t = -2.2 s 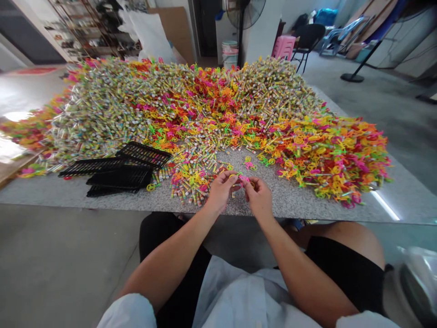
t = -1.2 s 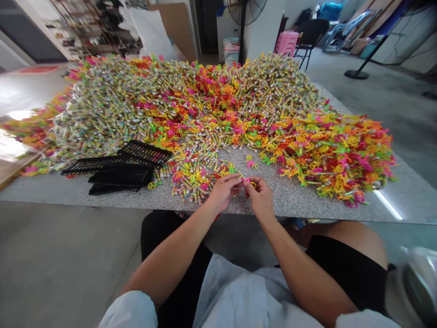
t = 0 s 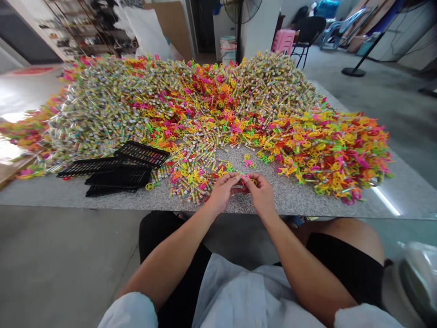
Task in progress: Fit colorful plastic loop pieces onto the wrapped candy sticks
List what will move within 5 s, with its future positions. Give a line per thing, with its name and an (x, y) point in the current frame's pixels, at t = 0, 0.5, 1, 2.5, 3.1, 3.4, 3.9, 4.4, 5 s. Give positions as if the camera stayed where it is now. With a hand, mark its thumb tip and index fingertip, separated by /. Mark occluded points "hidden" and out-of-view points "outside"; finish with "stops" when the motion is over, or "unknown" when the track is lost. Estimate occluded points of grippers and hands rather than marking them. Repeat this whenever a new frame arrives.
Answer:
pink plastic loop piece: (244, 179) (244, 182) (243, 192) (242, 186) (242, 186) (242, 186) (242, 186) (239, 185) (238, 184)
yellow plastic loop piece: (250, 186) (252, 185) (245, 200) (243, 176) (245, 179) (245, 187) (247, 189) (245, 194) (247, 195)
left hand: (239, 177)/(240, 178) (240, 180)/(240, 182) (241, 187)/(239, 188) (243, 183)/(243, 187) (243, 185)/(242, 193) (244, 187)/(242, 193) (243, 185)/(242, 190) (244, 188)/(242, 193) (247, 189)/(245, 190)
right hand: (246, 178)/(245, 177) (245, 181)/(244, 180) (246, 186)/(239, 181) (246, 183)/(245, 185) (245, 181)/(244, 182) (247, 185)/(242, 182) (248, 186)/(245, 183) (248, 187)/(242, 183) (247, 187)/(246, 187)

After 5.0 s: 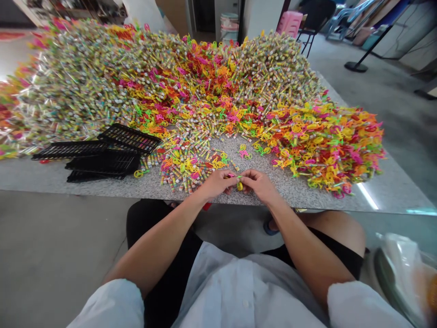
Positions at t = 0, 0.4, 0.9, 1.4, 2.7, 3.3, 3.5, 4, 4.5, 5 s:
pink plastic loop piece: (232, 174) (232, 173) (231, 172) hidden hidden hidden hidden (242, 172) (239, 173) (237, 176)
yellow plastic loop piece: (240, 186) (241, 184) (240, 179) (240, 181) (242, 180) (243, 179) (244, 179) (245, 179) (247, 175) (241, 179)
left hand: (240, 180)/(238, 181) (242, 177)/(239, 178) (239, 174)/(237, 173) (238, 174)/(237, 173) (241, 175)/(243, 176) (242, 173)/(241, 177) (242, 173)/(242, 177) (243, 174)/(243, 170) (241, 174)/(242, 174) (238, 173)/(238, 174)

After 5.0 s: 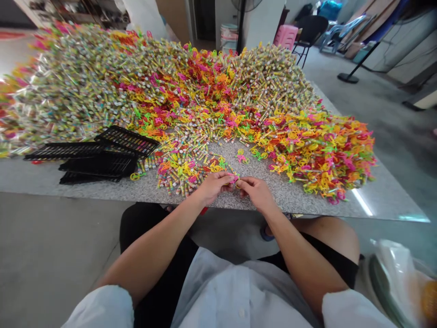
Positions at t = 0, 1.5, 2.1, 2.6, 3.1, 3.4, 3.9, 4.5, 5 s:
pink plastic loop piece: (235, 180) (215, 169) (214, 161) (222, 167) (223, 170) (225, 171) (225, 171) (228, 162) (230, 166)
yellow plastic loop piece: (238, 184) (225, 170) (222, 159) (230, 165) (230, 167) (232, 166) (231, 168) (236, 159) (238, 164)
left hand: (235, 177)/(236, 179) (217, 165)/(214, 165) (215, 161)/(214, 162) (223, 167)/(220, 171) (223, 167)/(220, 172) (224, 166)/(221, 171) (225, 167)/(222, 172) (228, 166)/(230, 166) (232, 172)/(231, 181)
right hand: (239, 181)/(236, 182) (231, 170)/(233, 169) (231, 173)/(233, 174) (235, 173)/(235, 173) (233, 178)/(232, 171) (233, 178)/(231, 172) (235, 177)/(234, 170) (237, 170)/(235, 165) (239, 177)/(232, 172)

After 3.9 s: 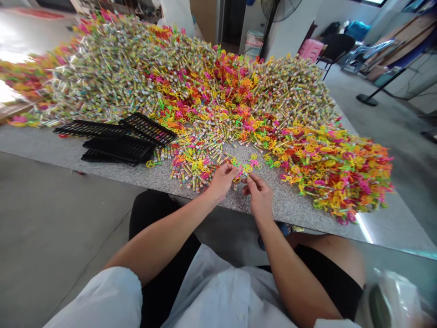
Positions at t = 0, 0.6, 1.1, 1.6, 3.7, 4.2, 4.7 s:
pink plastic loop piece: (240, 171) (244, 163) (247, 168) hidden hidden hidden hidden
yellow plastic loop piece: (247, 169) (253, 162) (255, 167) hidden hidden hidden hidden
wrapped candy stick: (247, 179) (250, 170) (254, 176) hidden hidden hidden hidden
left hand: (241, 168)/(237, 172) (246, 167)/(245, 168) (248, 174)/(245, 182) (234, 178)/(232, 162) (208, 139)/(207, 143) (220, 140)/(219, 143) (230, 158)/(227, 144)

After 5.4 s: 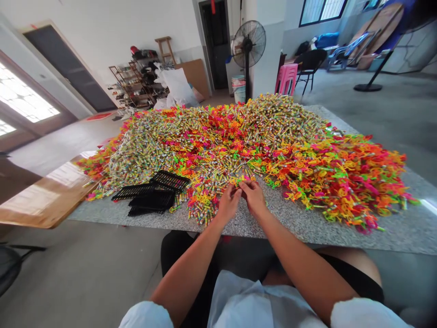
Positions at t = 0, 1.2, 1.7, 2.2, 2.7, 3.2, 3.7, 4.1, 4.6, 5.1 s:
orange-yellow plastic loop piece: (236, 186) (240, 190) (243, 185) (242, 183) (243, 185) (245, 188) (294, 162) hidden hidden hidden
wrapped candy stick: (242, 182) (249, 189) (250, 189) (251, 189) (249, 191) (249, 196) (299, 166) hidden hidden hidden
left hand: (240, 190)/(240, 187) (240, 192)/(238, 192) (241, 193)/(238, 193) (238, 190)/(238, 191) (239, 189)/(239, 191) (240, 191)/(241, 195) (242, 185)/(242, 188) (249, 184)/(247, 179) (239, 185)/(238, 180) (241, 181)/(241, 178)
right hand: (242, 183)/(242, 183) (246, 191)/(247, 188) unknown

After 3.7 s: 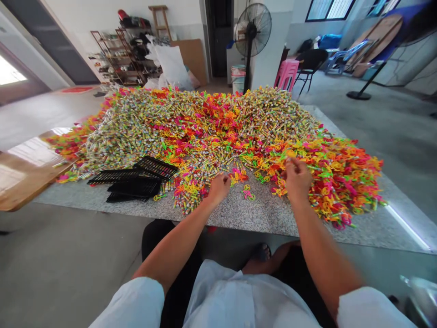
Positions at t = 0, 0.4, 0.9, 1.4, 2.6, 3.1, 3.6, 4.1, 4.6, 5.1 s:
wrapped candy stick: hidden hidden hidden (248, 185) (245, 179) (244, 185) (249, 185) (250, 189) (250, 191) (248, 195)
pink plastic loop piece: hidden hidden hidden hidden (241, 182) (240, 186) (241, 173) (245, 178) (245, 182) (245, 187)
orange-yellow plastic loop piece: hidden hidden hidden hidden hidden hidden (242, 183) (246, 188) (245, 191) (244, 198)
left hand: (232, 178)/(232, 182) (239, 178)/(238, 172) (228, 178)/(228, 173) (232, 174)/(231, 171) (241, 176)/(244, 171) (243, 191)/(244, 187) (241, 179)/(240, 178) (244, 183)/(242, 183) (247, 187)/(245, 183) (250, 189)/(250, 190)
right hand: (286, 164)/(286, 160) (248, 168)/(246, 168) (241, 168)/(242, 168) (249, 185)/(250, 186) (247, 183)/(247, 179) (245, 186)/(244, 184) (252, 187)/(251, 185) (255, 185)/(253, 187) (255, 184)/(255, 188) (250, 192)/(250, 193)

